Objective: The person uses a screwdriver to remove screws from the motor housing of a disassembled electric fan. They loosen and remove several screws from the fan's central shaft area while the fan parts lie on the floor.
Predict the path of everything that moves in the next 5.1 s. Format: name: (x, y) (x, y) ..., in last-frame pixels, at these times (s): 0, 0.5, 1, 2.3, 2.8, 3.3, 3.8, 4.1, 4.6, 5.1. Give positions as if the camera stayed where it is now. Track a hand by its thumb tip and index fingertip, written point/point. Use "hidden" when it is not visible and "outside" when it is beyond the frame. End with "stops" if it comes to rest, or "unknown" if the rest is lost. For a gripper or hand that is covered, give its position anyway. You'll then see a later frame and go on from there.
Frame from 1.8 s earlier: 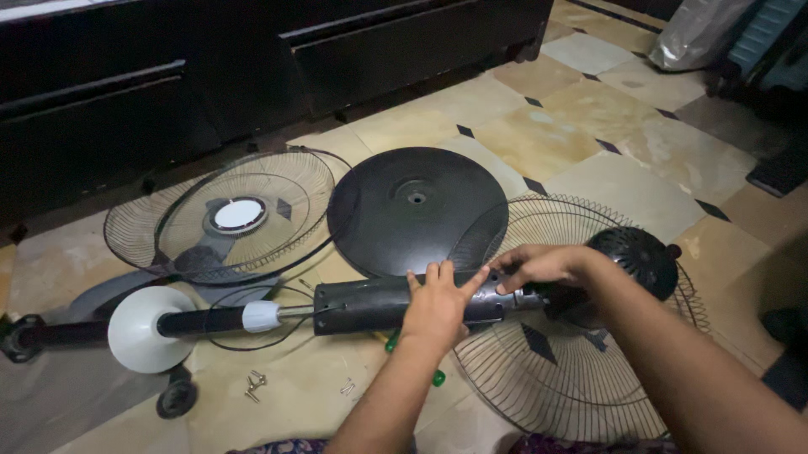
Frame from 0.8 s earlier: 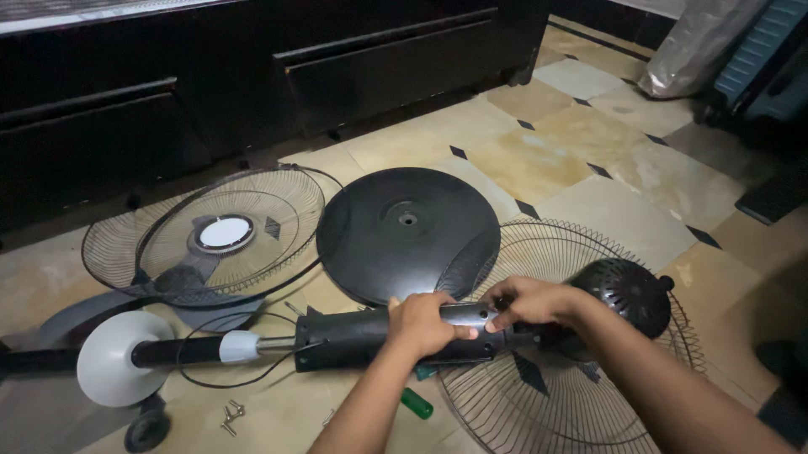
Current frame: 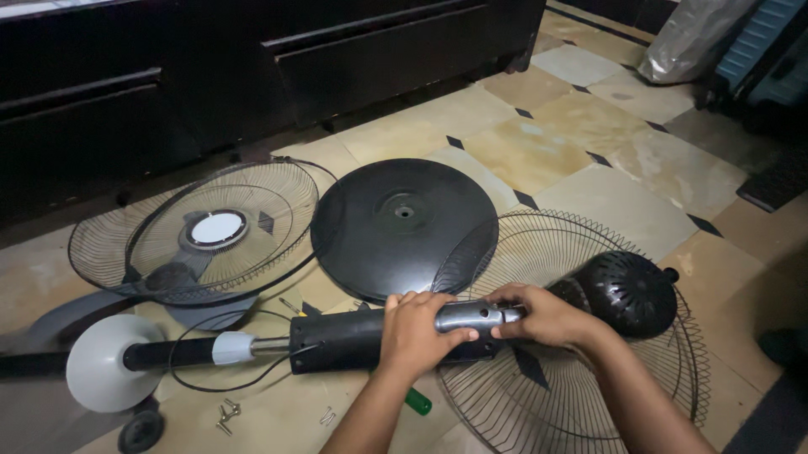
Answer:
black pedestal fan body with pole and motor: (360, 340) (357, 343) (354, 341) (369, 343) (364, 340) (363, 323) (360, 324) (354, 337) stops
short green screwdriver with steel shaft: (377, 374) (377, 374) (377, 374) (377, 374) (377, 374) (377, 374) (414, 349) (446, 328) (367, 317) (371, 322)
left hand: (477, 338)/(453, 304) (455, 344)/(432, 296) (339, 290)/(315, 320) (307, 331)/(319, 325) (339, 317)/(336, 305) (349, 361)/(355, 292) (349, 363)/(354, 294) (348, 347)/(347, 289) (352, 320)/(347, 300) (354, 317)/(349, 307)
right hand: (495, 335)/(486, 303) (426, 284)/(442, 308) (420, 282)/(441, 300) (301, 343)/(335, 319) (330, 371)/(342, 313) (397, 406)/(396, 385) (374, 424)/(362, 393) (467, 325)/(472, 318) (377, 320)/(383, 309) (341, 435)/(343, 423)

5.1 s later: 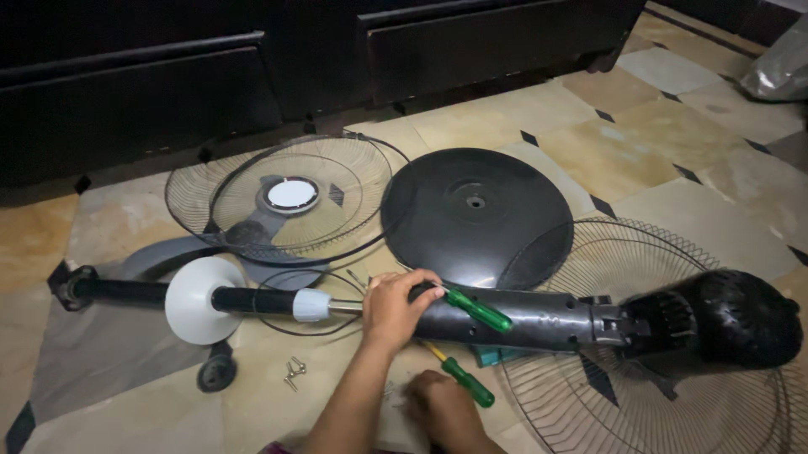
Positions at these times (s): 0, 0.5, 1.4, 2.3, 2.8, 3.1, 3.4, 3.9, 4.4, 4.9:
black pedestal fan body with pole and motor: (442, 315) (452, 308) (459, 308) (458, 312) (461, 309) (460, 315) (457, 311) (450, 307) stops
short green screwdriver with steel shaft: (460, 300) (462, 307) (506, 277) (513, 279) (582, 274) (563, 274) (497, 265) (442, 262) stops
left hand: (443, 292)/(436, 282) (443, 287)/(440, 277) (557, 294)/(554, 283) (555, 296)/(554, 283) (553, 290)/(548, 256) (561, 296)/(551, 291) (556, 298)/(544, 297) (554, 300)/(538, 281) (556, 304)/(544, 283) (557, 303)/(550, 281)
right hand: (408, 407)/(412, 396) (514, 374)/(517, 366) (588, 305)/(586, 295) (577, 278)/(561, 261) (628, 292)/(616, 277) (628, 297)/(609, 286) (523, 266)/(522, 248) (433, 272)/(400, 280) (423, 291)/(413, 301) (436, 238)/(428, 237)

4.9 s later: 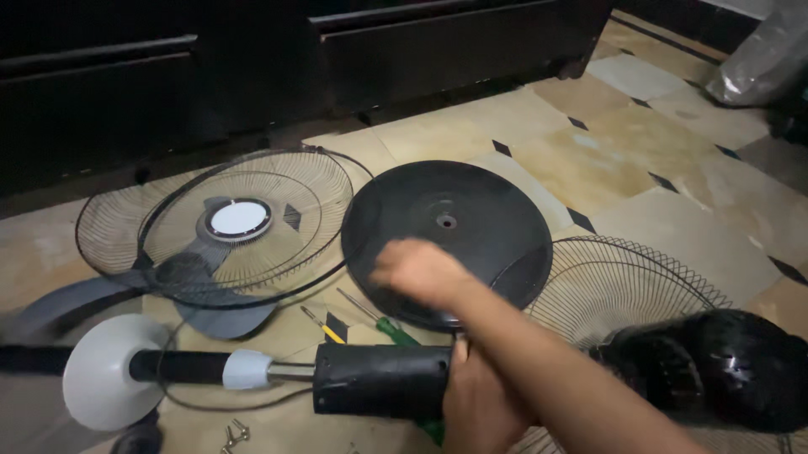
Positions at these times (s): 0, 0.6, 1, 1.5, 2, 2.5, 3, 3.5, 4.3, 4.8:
short green screwdriver with steel shaft: (385, 325) (381, 331) (355, 335) (662, 309) (664, 363) (639, 394) (623, 368) hidden hidden (375, 432)
long green screwdriver with yellow shaft: (427, 425) (427, 425) (427, 425) (427, 425) (427, 425) (427, 425) (427, 425) (427, 425) (523, 434) (624, 443)
power plug with black cord: hidden hidden (395, 256) (395, 300) stops
left hand: (536, 371)/(526, 343) (524, 363)/(510, 348) (528, 360)/(515, 349) (534, 357)/(520, 355) (534, 362)/(518, 358) (535, 363)/(521, 361) (577, 414)/(554, 343) (525, 402)/(527, 335) stops
right hand: (395, 284)/(386, 283) (366, 340)/(349, 326) (365, 320)/(365, 317) (665, 305)/(663, 278) (642, 373)/(637, 347) (615, 400)/(603, 365) (593, 375)/(597, 343) outside/(460, 442) outside/(440, 441) outside/(643, 438)

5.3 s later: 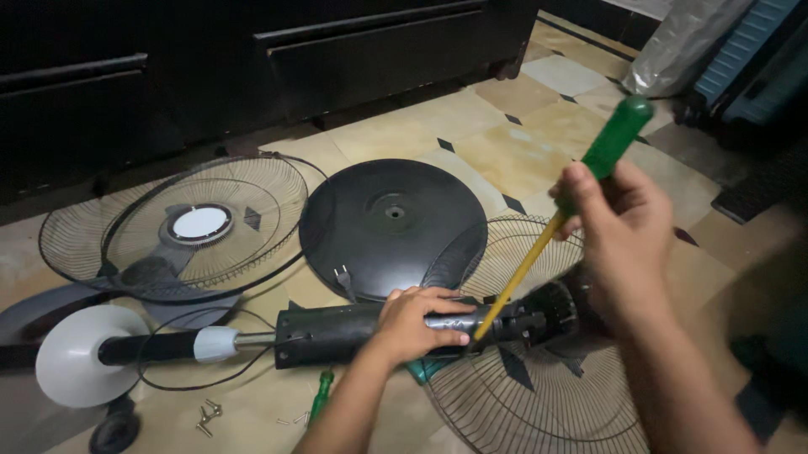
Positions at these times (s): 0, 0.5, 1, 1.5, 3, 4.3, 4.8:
long green screwdriver with yellow shaft: (559, 218) (607, 224) (674, 209) (611, 220) (495, 237) (500, 193) (498, 195)
left hand: (463, 344)/(467, 315) (457, 314)/(461, 312) (462, 347)/(454, 291) (462, 347)/(453, 292) (481, 300)/(477, 293) (478, 295)/(472, 290) (479, 295)/(471, 290)
right hand: (572, 171)/(565, 178) (643, 179)/(630, 192) (575, 244)/(576, 244) (537, 265)/(532, 264) (466, 264)/(482, 263) (498, 131)/(524, 89) (477, 150)/(474, 111)

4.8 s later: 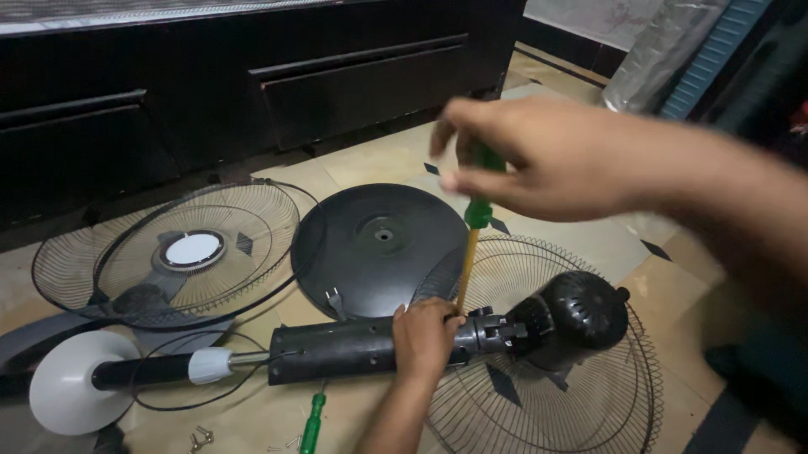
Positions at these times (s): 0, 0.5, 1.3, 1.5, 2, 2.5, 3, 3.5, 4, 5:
long green screwdriver with yellow shaft: (475, 228) (474, 228) (493, 240) (501, 241) (494, 228) (497, 218) (495, 218) (497, 214) (493, 218) (512, 223)
left hand: (464, 318)/(457, 313) (460, 319)/(455, 310) (459, 328)/(456, 310) (464, 327)/(465, 296) (479, 304)/(463, 295) (473, 302)/(470, 289) (470, 304)/(469, 288) (475, 304)/(468, 291) (476, 305)/(464, 296) (460, 357)/(439, 310)
right hand: (455, 190)/(452, 156) (474, 200)/(448, 166) (500, 206)/(476, 176) (514, 207)/(506, 200) (482, 167)/(527, 150) (482, 161)/(508, 132) (494, 186)/(471, 139) (491, 168)/(475, 144) (463, 102)/(458, 111) (496, 179)/(506, 171)

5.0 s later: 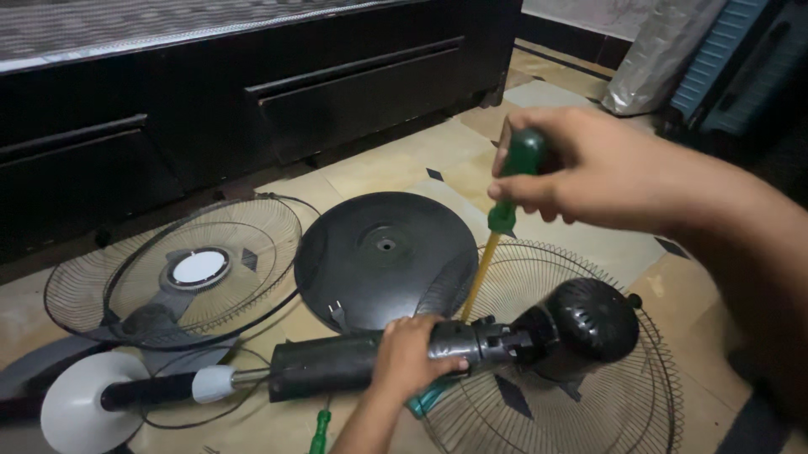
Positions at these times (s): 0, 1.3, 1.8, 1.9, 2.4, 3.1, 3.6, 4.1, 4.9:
long green screwdriver with yellow shaft: (495, 236) (546, 265) (525, 274) (525, 276) (521, 269) (493, 290) (448, 282) (475, 265) (466, 266)
left hand: (464, 368)/(441, 320) (474, 372)/(448, 324) (467, 371)/(438, 323) (467, 373)/(439, 324) (464, 372)/(439, 324) (467, 372)/(440, 324) (464, 368)/(451, 322) (476, 322)/(470, 314) (461, 331)/(457, 326)
right hand: (475, 192)/(487, 181) (552, 233)/(573, 207) (556, 243)/(572, 226) (560, 243)/(578, 230) (547, 238)/(565, 228) (506, 280)/(543, 242) (465, 272)/(463, 257) (436, 219)/(481, 163) (438, 210)/(422, 203)

